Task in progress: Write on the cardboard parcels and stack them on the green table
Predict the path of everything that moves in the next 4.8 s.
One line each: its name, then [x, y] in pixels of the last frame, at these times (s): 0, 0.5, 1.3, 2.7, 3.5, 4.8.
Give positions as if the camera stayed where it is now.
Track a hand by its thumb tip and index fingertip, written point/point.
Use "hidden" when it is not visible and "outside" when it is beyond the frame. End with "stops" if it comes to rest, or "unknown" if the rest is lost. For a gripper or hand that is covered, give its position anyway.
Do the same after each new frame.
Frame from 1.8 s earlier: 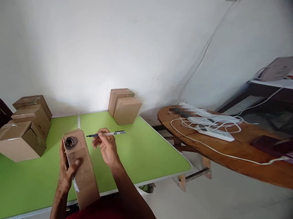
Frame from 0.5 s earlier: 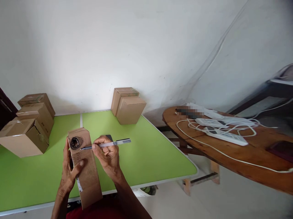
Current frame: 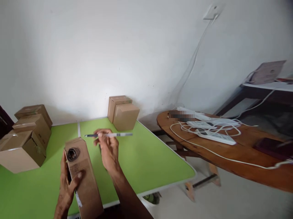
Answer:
narrow cardboard box with white label: [83, 178] [76, 174] [76, 156] hidden [77, 160] [1, 168]
black and white pen: [109, 135] [92, 153] stops
smartphone: [109, 151] [109, 151] [107, 154] [84, 160] [111, 152] [112, 151]
left hand: [78, 167]/[65, 150] [72, 168]/[64, 152] [76, 150]/[64, 135] unknown
right hand: [100, 131]/[97, 134] [95, 158]/[93, 158] [104, 161]/[109, 159] [80, 177]/[80, 161] [110, 153]/[114, 153] [5, 187]/[19, 159]

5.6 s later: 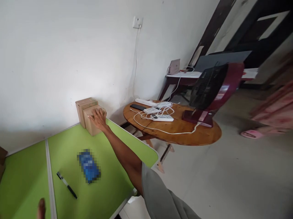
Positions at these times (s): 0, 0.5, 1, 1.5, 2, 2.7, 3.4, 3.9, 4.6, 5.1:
plain brown cardboard box: [95, 120] [104, 125] [104, 148] [49, 179] [64, 197] outside [38, 218] [45, 206] [39, 213] [29, 211]
black and white pen: [67, 185] [67, 185] [67, 185] hidden hidden hidden hidden hidden hidden [60, 197]
right hand: [87, 115]/[92, 109] [124, 117]/[117, 117] [122, 144]/[112, 146] [66, 199]/[67, 164] unknown

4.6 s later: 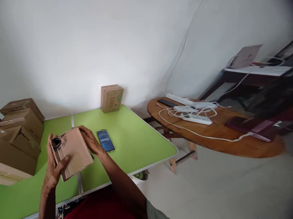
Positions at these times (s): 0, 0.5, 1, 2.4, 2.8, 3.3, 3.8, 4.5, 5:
plain brown cardboard box: [72, 153] [67, 149] [74, 151] [78, 153] [76, 151] [74, 151] [75, 151] [76, 151] hidden
black and white pen: hidden [87, 148] hidden hidden [110, 118] [93, 142] [93, 152] stops
smartphone: [106, 141] [106, 141] [106, 141] [106, 141] [106, 141] [106, 141] [104, 139] [113, 138] [66, 161]
left hand: [66, 153]/[49, 136] [64, 149]/[49, 133] [70, 151]/[56, 134] [73, 153]/[58, 135] [71, 152]/[56, 134] stops
right hand: [79, 132]/[74, 131] [90, 150]/[90, 149] [79, 138]/[77, 138] [79, 135]/[79, 137] [102, 117]/[98, 121] [94, 149]/[93, 148] [102, 148]/[108, 141] [111, 145]/[109, 143] [61, 186]/[63, 159]

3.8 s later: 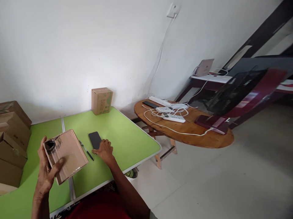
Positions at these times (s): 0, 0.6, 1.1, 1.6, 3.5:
plain brown cardboard box: [66, 156] [68, 156] hidden hidden [68, 174]
smartphone: [96, 141] [103, 142] [52, 170] [64, 162] [104, 140]
right hand: [94, 151]/[100, 143] [103, 147]/[101, 145] [52, 194]/[54, 166] [62, 187]/[60, 168] unknown

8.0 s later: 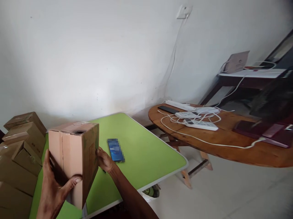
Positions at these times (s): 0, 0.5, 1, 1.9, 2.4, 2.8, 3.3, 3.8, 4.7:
cardboard box with green print: [75, 161] [80, 153] [75, 168] [80, 151] [81, 149] [77, 167] [80, 175] [80, 182] [79, 167]
left hand: [76, 171]/[46, 149] [78, 172]/[60, 163] [56, 176]/[40, 159] [57, 150]/[65, 147] [75, 161]/[65, 143] [59, 167]/[53, 148] [66, 162]/[59, 148] [60, 158]/[62, 152] [71, 156]/[61, 143]

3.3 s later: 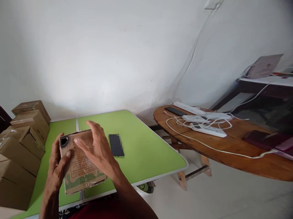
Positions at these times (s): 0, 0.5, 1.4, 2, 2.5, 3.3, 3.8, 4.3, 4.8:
cardboard box with green print: [82, 161] [82, 167] [82, 154] [80, 150] [81, 150] [83, 152] [82, 155] [83, 155] [80, 153]
black and white pen: [107, 144] [107, 144] [107, 144] [107, 144] [107, 144] [104, 133] [85, 141] [81, 144] [94, 134]
smartphone: [116, 145] [116, 145] [116, 145] [121, 146] [122, 146] [120, 151] stops
left hand: [70, 147]/[64, 135] [64, 143]/[66, 139] [76, 143]/[66, 131] [73, 138]/[64, 127] [73, 138]/[64, 126] [72, 139]/[65, 129] [74, 142]/[66, 130] [74, 143]/[66, 131] [74, 140]/[65, 129]
right hand: [74, 140]/[83, 124] [64, 143]/[77, 136] [113, 146]/[121, 145] [116, 152]/[126, 148] [117, 151]/[125, 147] [107, 133]/[104, 134] [74, 142]/[72, 141] [74, 144]/[71, 142] [76, 145]/[78, 133]

